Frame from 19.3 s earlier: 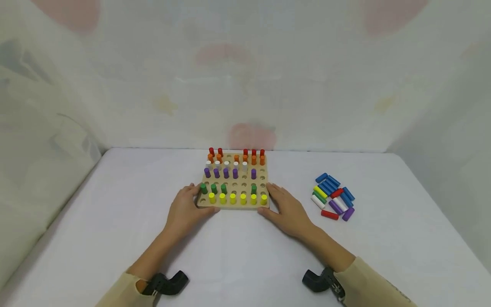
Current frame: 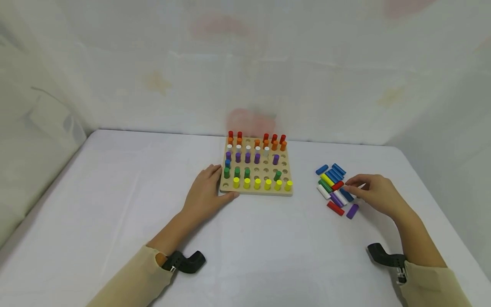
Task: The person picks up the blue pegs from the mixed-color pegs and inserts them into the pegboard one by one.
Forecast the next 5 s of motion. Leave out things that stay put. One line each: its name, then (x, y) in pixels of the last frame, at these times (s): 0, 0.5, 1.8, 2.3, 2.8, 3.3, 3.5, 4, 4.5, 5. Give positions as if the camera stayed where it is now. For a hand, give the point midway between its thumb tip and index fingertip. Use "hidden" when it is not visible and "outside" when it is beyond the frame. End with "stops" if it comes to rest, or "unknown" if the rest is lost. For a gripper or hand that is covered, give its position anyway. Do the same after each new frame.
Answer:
blue peg: (346, 194) (347, 195) (347, 195) (346, 191) (347, 190) (335, 186) (332, 186) (326, 183) (317, 178) (299, 164)
right hand: (340, 188) (339, 192) (337, 190) (339, 189) (339, 187) (334, 185) (331, 186) (326, 184) (316, 177) (299, 164)

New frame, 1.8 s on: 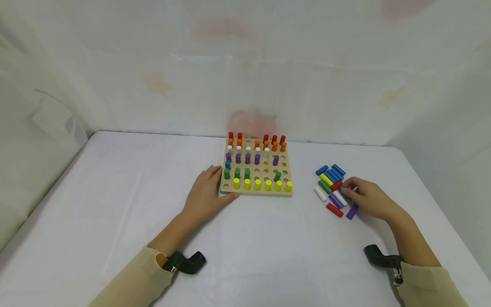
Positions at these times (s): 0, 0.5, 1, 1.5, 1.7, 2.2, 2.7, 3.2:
blue peg: (347, 195) (346, 191) (346, 190) (335, 187) (332, 186) (326, 184) (317, 179) (299, 165)
right hand: (337, 191) (339, 189) (339, 187) (333, 186) (331, 187) (326, 185) (316, 178) (299, 164)

